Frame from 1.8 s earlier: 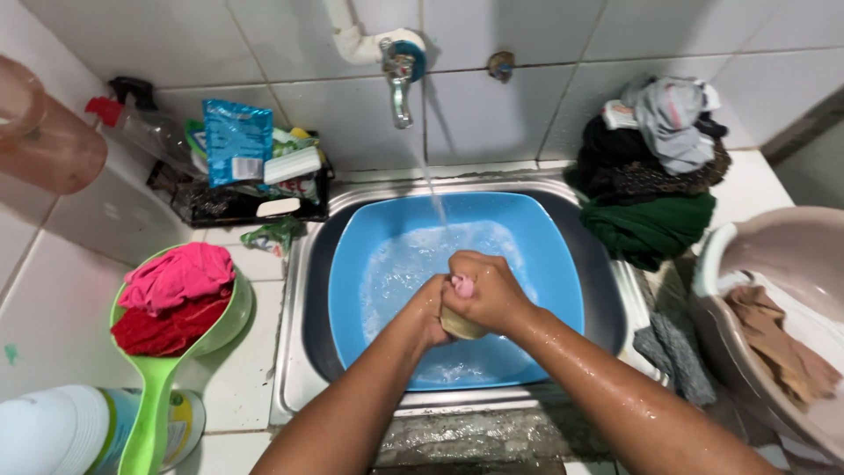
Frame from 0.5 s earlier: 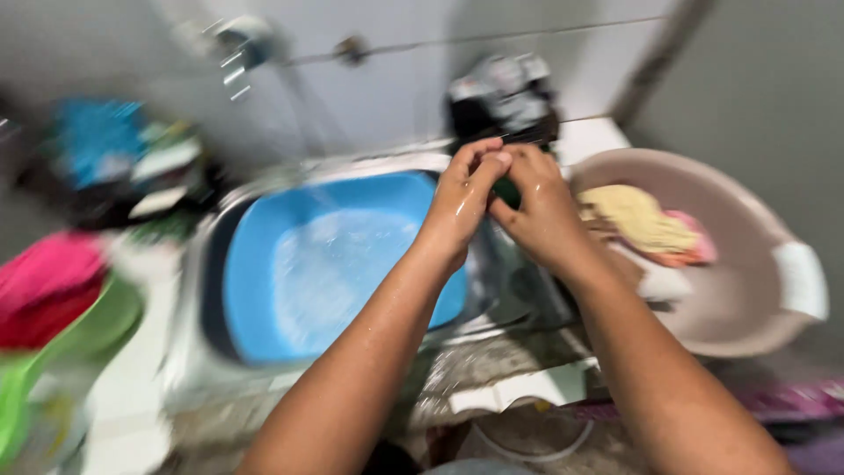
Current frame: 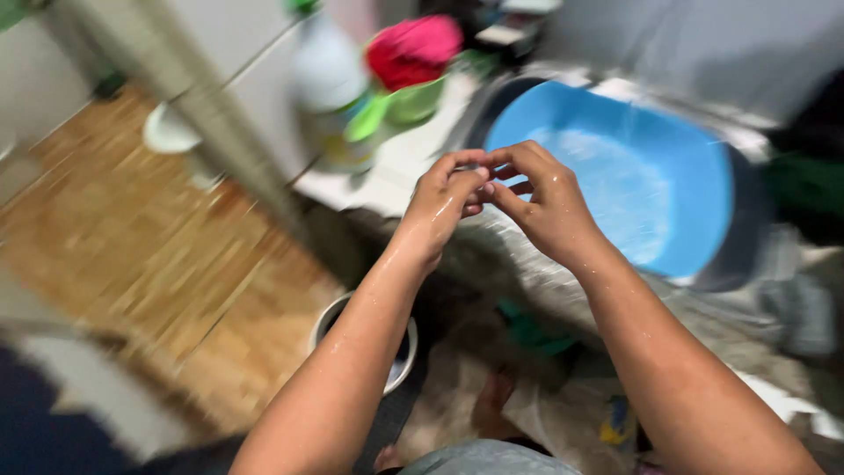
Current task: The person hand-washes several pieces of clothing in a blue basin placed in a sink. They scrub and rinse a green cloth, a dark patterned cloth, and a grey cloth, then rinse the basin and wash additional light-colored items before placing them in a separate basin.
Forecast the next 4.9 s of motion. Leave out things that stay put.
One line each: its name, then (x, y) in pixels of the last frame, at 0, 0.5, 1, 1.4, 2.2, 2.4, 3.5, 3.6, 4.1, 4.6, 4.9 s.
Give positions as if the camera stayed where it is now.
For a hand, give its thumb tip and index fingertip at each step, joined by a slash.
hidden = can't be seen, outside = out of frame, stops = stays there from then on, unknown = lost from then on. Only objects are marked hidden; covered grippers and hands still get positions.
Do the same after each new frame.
black garment: (338, 319) (338, 319) (338, 319) (315, 373) (270, 310) (277, 275) (559, 161) (552, 160) (547, 145) (554, 154) (549, 163)
left hand: (480, 171)/(483, 156) (282, 340)/(284, 332) (274, 369)/(277, 364) (263, 368)/(265, 359) (292, 364)/(247, 330) (216, 331)/(210, 299) (544, 162)/(535, 75) (539, 189)/(545, 109) (527, 191)/(537, 139) (532, 168)/(532, 142) (567, 151)/(577, 100)
right hand: (486, 188)/(483, 164) (332, 381)/(330, 330) (324, 397)/(311, 332) (321, 359)/(321, 348) (202, 316)/(182, 280) (274, 238)/(259, 187) (584, 159)/(649, 96) (558, 178)/(597, 113) (537, 181)/(562, 129) (552, 171)/(583, 131) (587, 147)/(603, 130)

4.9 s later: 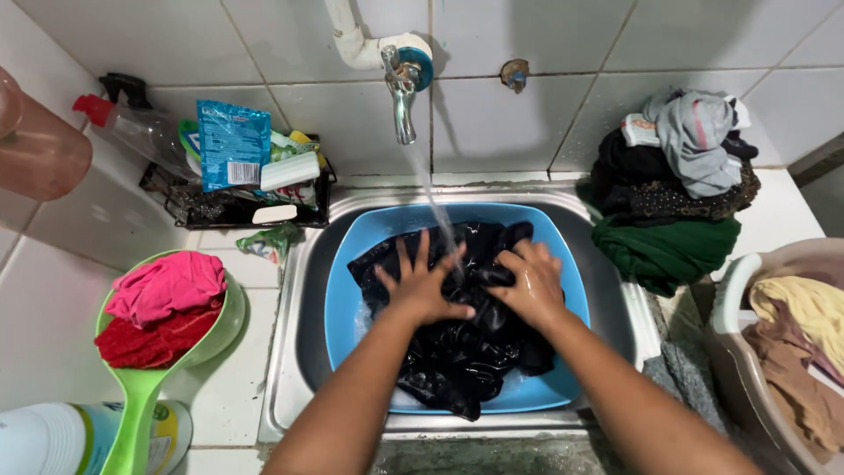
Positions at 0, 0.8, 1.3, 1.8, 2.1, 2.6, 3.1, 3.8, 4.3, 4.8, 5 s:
black garment: (459, 317) (458, 316) (471, 307) (514, 245) (457, 297) (445, 298) (452, 316) (440, 296) (449, 301) stops
left hand: (472, 319)/(459, 251) (431, 302)/(436, 282) (466, 359)/(434, 254) (420, 262)/(422, 250) (422, 288)/(410, 236) (458, 350)/(462, 290) (448, 293)/(438, 267) (445, 362)/(446, 287) (431, 321)/(436, 280) (416, 299)/(402, 273) (437, 351)/(426, 312)
right hand: (489, 291)/(497, 264) (474, 305)/(481, 277) (482, 257)/(492, 247) (645, 166)/(639, 153) (505, 287)/(511, 234) (470, 331)/(470, 277) (467, 312)/(485, 294) (472, 346)/(456, 276) (482, 320)/(474, 273) (475, 341)/(492, 330) (444, 367)/(446, 324)

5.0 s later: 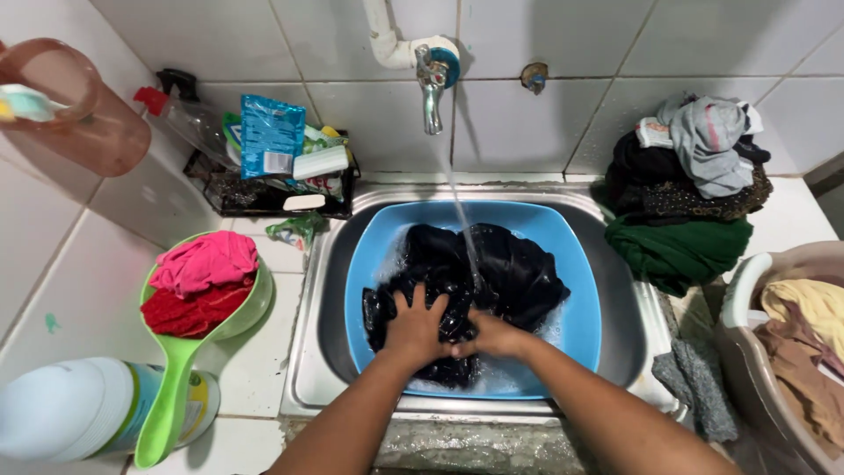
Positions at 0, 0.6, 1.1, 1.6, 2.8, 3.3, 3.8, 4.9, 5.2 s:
black garment: (464, 290) (464, 298) (477, 299) (472, 291) (485, 292) (464, 288) (457, 307) (527, 247) (472, 293)
left hand: (449, 337)/(439, 301) (399, 303)/(413, 266) (466, 320)/(457, 266) (470, 344)/(461, 280) (378, 279)/(350, 253) (433, 339)/(431, 276) (426, 307)/(408, 290) (443, 276)/(429, 262) (436, 266)/(415, 245)
right hand: (454, 355)/(458, 315) (490, 292)/(494, 275) (508, 302)/(496, 257) (490, 329)/(474, 276) (626, 230)/(618, 218) (473, 347)/(474, 291) (477, 306)/(478, 277) (629, 177)/(621, 180) (511, 271)/(543, 221)

